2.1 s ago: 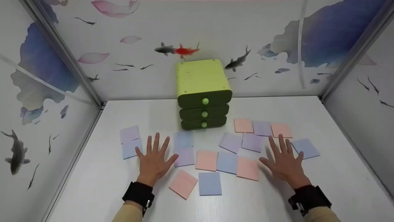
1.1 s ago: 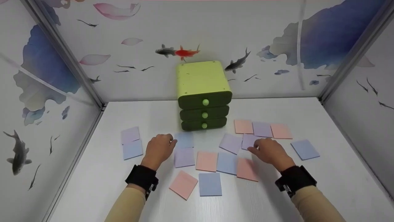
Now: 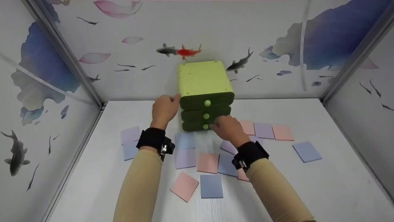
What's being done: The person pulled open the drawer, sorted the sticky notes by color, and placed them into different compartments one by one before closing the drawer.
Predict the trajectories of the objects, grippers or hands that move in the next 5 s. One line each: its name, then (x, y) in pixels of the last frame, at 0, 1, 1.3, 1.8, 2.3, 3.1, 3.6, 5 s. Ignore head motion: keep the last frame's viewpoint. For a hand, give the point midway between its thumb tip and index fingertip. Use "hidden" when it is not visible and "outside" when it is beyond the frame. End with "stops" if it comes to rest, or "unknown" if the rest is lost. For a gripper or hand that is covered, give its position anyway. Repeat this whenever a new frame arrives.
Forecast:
dark green drawer: (207, 101) (207, 101) (207, 101) (208, 103) (209, 107) (210, 113) stops
right hand: (217, 129) (212, 109) (211, 108) (212, 111) (214, 119) (218, 131) (218, 136) (231, 157)

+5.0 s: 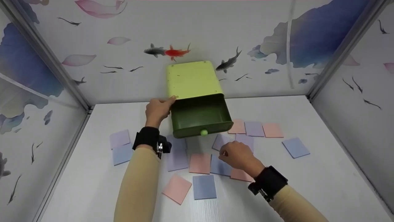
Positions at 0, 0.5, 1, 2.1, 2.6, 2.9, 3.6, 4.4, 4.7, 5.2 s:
pink sticky note pad: (241, 173) (241, 173) (240, 169) (240, 168) (242, 169) (243, 169) (247, 162) (250, 139) (243, 133) (216, 120)
right hand: (223, 156) (237, 161) (240, 167) (240, 167) (242, 164) (242, 161) (244, 154) (247, 129) (239, 124) (212, 110)

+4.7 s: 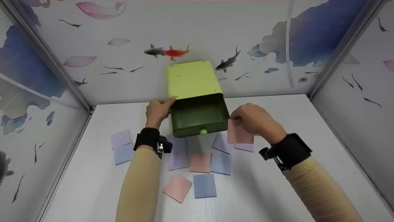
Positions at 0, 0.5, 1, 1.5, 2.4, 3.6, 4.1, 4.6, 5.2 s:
pink sticky note pad: (241, 131) (215, 119) (199, 108) (189, 116) (183, 121) (185, 122) (188, 121) stops
right hand: (238, 122) (211, 110) (197, 100) (186, 109) (184, 116) (188, 119) (199, 114) (219, 109) (252, 113)

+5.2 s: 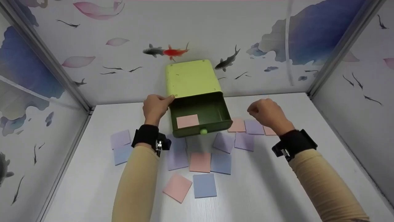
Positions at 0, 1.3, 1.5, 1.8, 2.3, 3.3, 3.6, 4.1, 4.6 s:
pink sticky note pad: (270, 131) (270, 131) (268, 128) (267, 129) (267, 131) (269, 134) (269, 134) (271, 134) (262, 120)
right hand: (252, 112) (267, 133) (268, 135) (268, 135) (268, 136) (272, 130) (273, 126) (274, 125) (265, 109)

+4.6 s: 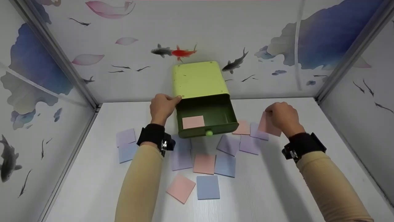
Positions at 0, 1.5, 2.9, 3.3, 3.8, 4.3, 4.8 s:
pink sticky note pad: (270, 124) (235, 103) (216, 118) stops
right hand: (272, 113) (238, 93) (214, 113) (214, 113) (213, 115) (216, 115) (223, 111)

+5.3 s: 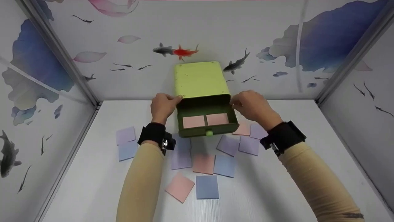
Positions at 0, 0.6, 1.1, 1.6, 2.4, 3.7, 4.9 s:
right hand: (235, 107) (246, 120) (243, 130) (238, 131) (237, 129) (241, 131) (247, 121)

